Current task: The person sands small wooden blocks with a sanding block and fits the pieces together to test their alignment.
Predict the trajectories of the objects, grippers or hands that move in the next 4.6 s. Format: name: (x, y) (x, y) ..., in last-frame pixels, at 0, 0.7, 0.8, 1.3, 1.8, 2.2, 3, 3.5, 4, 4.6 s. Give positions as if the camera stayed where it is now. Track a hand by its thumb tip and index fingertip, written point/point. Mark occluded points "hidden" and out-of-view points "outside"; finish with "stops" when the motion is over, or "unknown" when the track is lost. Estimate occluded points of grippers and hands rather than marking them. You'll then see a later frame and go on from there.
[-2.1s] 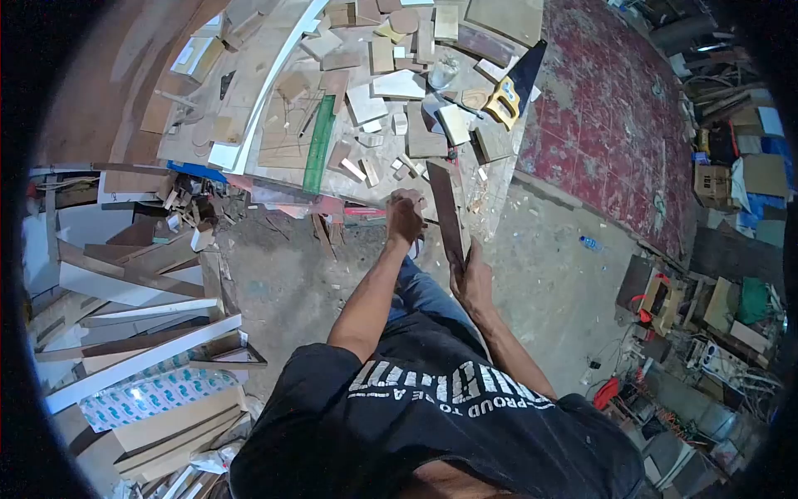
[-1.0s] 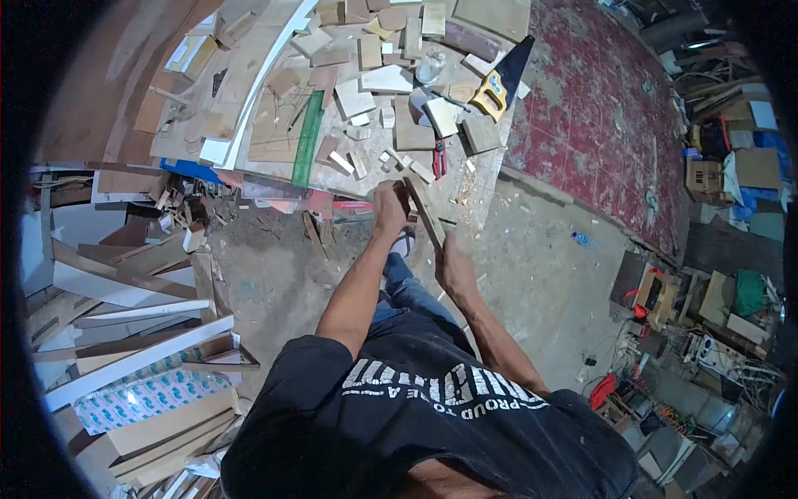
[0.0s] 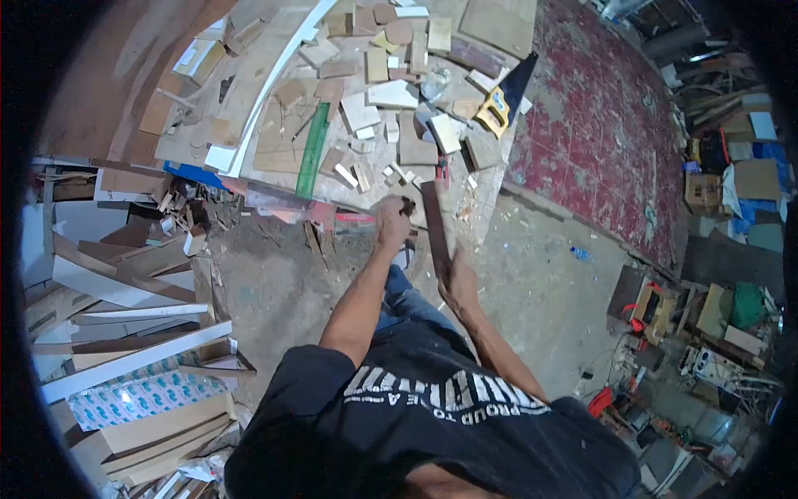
maroon sanding block: (436, 230) (464, 155) stops
small rectangular wooden block: (410, 208) (406, 206) (406, 207) (405, 209) (405, 207) (404, 207) (370, 217) (393, 204) (400, 207) (411, 215)
left hand: (403, 199)/(405, 197) (406, 210)/(409, 198) (404, 210)/(407, 197) (398, 208)/(403, 201) (397, 207)/(399, 198) (394, 207)/(398, 197) (367, 205)/(376, 190) (271, 186)/(272, 195) (315, 155)/(316, 150) (401, 218)/(405, 201)
right hand: (444, 263)/(458, 243) (434, 197)/(438, 183) (412, 207)/(416, 195) (406, 206)/(415, 206) (409, 206)/(414, 203) (401, 207)/(408, 201) (379, 213)/(389, 210) (377, 217)/(388, 220) (422, 265)/(421, 264) (419, 206)/(419, 203)

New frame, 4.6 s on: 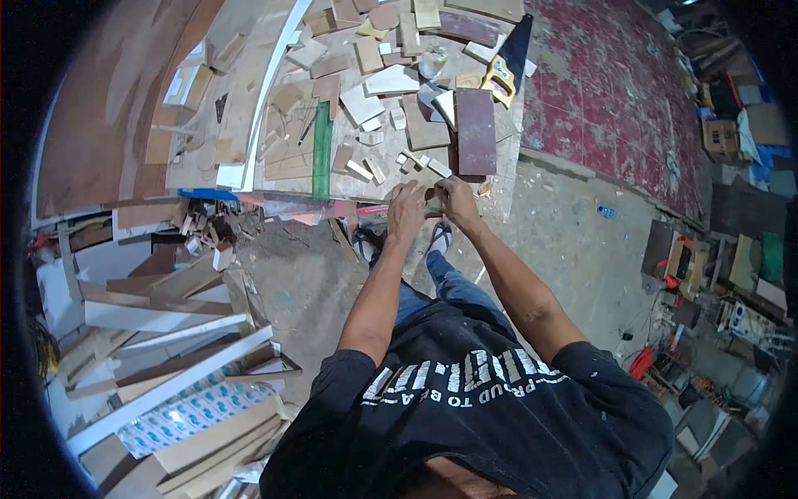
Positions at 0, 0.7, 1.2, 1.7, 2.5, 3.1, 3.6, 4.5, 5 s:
maroon sanding block: (475, 131) (475, 131) (475, 127) (450, 199) (450, 207) (445, 211) (455, 216) (449, 209) (465, 202)
left hand: (421, 204)/(423, 187) (425, 194)/(422, 184) stops
right hand: (438, 190)/(438, 187) (432, 201)/(430, 192) (479, 151)/(503, 150) (471, 225)/(481, 205) (465, 245)/(474, 238) (468, 244)/(476, 231) (469, 251)/(475, 240) (461, 249)/(468, 238) (468, 251)/(474, 237)

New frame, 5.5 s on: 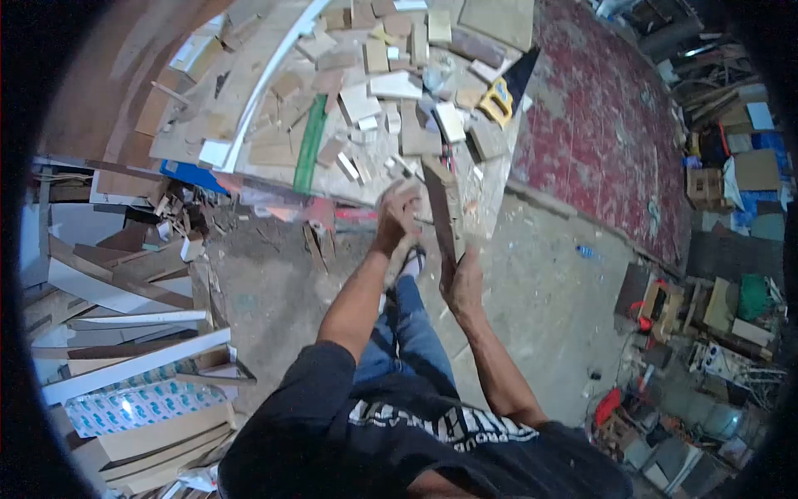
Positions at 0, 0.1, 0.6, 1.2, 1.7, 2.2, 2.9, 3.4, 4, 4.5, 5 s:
maroon sanding block: (444, 210) (444, 216) (452, 212) (465, 171) stops
small rectangular wooden block: (418, 203) (417, 203) (418, 200) (389, 201) (374, 205) (274, 176) (294, 150) (287, 155) (279, 187) (282, 148) (275, 133)
metal nail: (411, 202) (411, 202) (412, 200) (389, 195) hidden hidden hidden hidden hidden hidden (300, 162)
left hand: (412, 202)/(415, 196) (414, 203)/(417, 196) (414, 207)/(412, 189) (385, 200)/(383, 188) (384, 197)/(388, 194) (261, 155)/(283, 164) (292, 136)/(310, 147) (294, 172)/(310, 132) (265, 157)/(306, 175) (260, 128)/(303, 142) (262, 133)/(296, 108)
right hand: (448, 255)/(458, 245) (444, 257)/(453, 247) (455, 253)/(467, 240) (464, 189)/(472, 188) (398, 213)/(410, 210) (289, 193)/(303, 192) (312, 156)/(327, 162) (312, 158)/(329, 171) (327, 202)/(329, 194) (316, 182)/(320, 174) (319, 172)/(320, 165)

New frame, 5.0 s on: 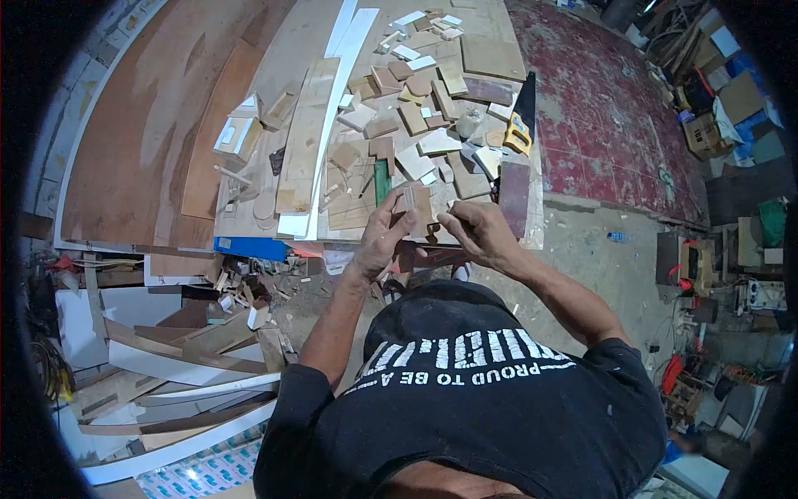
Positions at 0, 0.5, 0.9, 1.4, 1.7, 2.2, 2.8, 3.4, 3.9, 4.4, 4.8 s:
maroon sanding block: (514, 197) (514, 197) (514, 197) (514, 197) (514, 197) (514, 197) (514, 197) (512, 205) (488, 236) (492, 235) (516, 233)
small rectangular wooden block: (415, 207) (399, 203) (418, 203) (449, 204) (468, 236) (476, 234) (467, 229) (477, 232) (467, 236) (469, 236) (478, 231)
metal nail: (434, 225) (456, 207) (428, 218) hidden hidden hidden hidden (466, 231) stops
left hand: (414, 209)/(419, 186) (373, 192)/(405, 180) (396, 189)/(422, 179) (434, 195)/(452, 202) (464, 227)/(467, 236) (467, 233)/(467, 231) (463, 233)/(469, 226) (470, 230)/(469, 226) (462, 235)/(463, 231) (466, 234)/(467, 231) (470, 228)/(469, 228)
right hand: (450, 229)/(450, 224) (474, 213)/(469, 207) (445, 222)/(441, 213) (458, 242)/(456, 222) (478, 256)/(470, 240) (477, 248)/(478, 240) (471, 234)/(476, 228) (514, 231)/(526, 224) (499, 265)/(507, 242) (499, 272)/(510, 250) (505, 270)/(511, 255)

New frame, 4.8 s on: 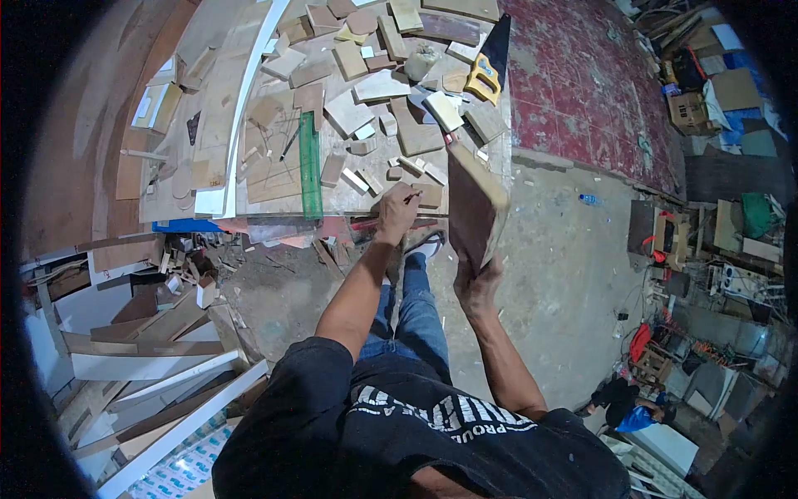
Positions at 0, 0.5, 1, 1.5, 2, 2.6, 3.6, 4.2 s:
maroon sanding block: (475, 206) (450, 217) (434, 221) (468, 212) (472, 210) (493, 196) (469, 132) (469, 132)
small rectangular wooden block: (426, 196) (423, 199) (414, 201) (428, 196) (428, 196) (433, 194) (457, 169) (365, 180)
left hand: (417, 193)/(415, 192) (416, 196)/(412, 195) (415, 194)/(413, 194) (413, 194)/(415, 182) (414, 192)/(417, 182) (420, 204)/(420, 183) (477, 164)/(463, 158) (355, 175)/(380, 191)
right hand: (459, 251)/(468, 232) (463, 260)/(471, 242) (452, 258)/(457, 245) (455, 256)/(465, 238) (468, 250)/(473, 234) (495, 227)/(505, 215) (469, 171)/(470, 175) (373, 203)/(385, 203)

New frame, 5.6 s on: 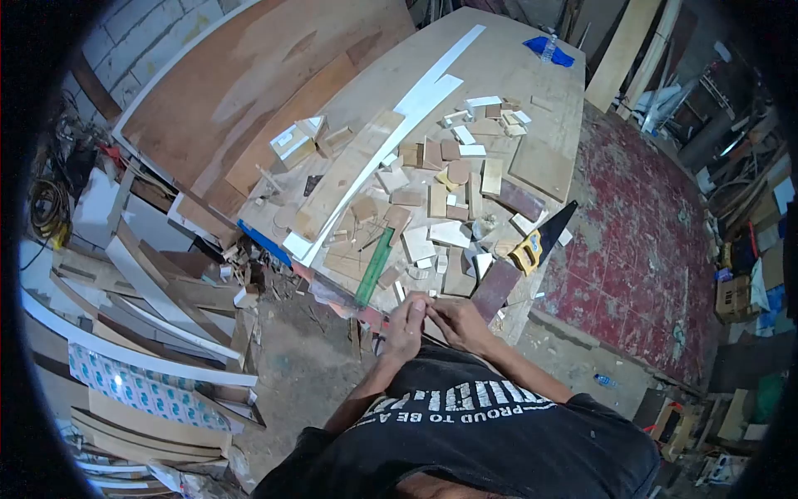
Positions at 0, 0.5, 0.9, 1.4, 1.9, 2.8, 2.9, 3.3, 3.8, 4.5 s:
small rectangular wooden block: (421, 303) (439, 311) (434, 308) (425, 304) (411, 304) (440, 310) (448, 309) (462, 328) (481, 327) (486, 322)
left hand: (420, 301)/(427, 306) (436, 313)/(440, 316) (429, 302)/(438, 311) (418, 301)/(428, 309) (404, 299)/(416, 306) (442, 313)/(445, 316) (448, 312)/(449, 322) (467, 325)/(468, 333) (482, 321)/(482, 332) (490, 318)/(487, 328)
right hand: (427, 310)/(436, 311) (443, 324)/(452, 328) (435, 317)/(441, 321) (426, 315)/(433, 322) (412, 315)/(416, 323) (442, 322)/(448, 330) (446, 329)/(451, 333) (468, 337)/(469, 346) (486, 338)/(487, 344) (484, 337)/(489, 342)

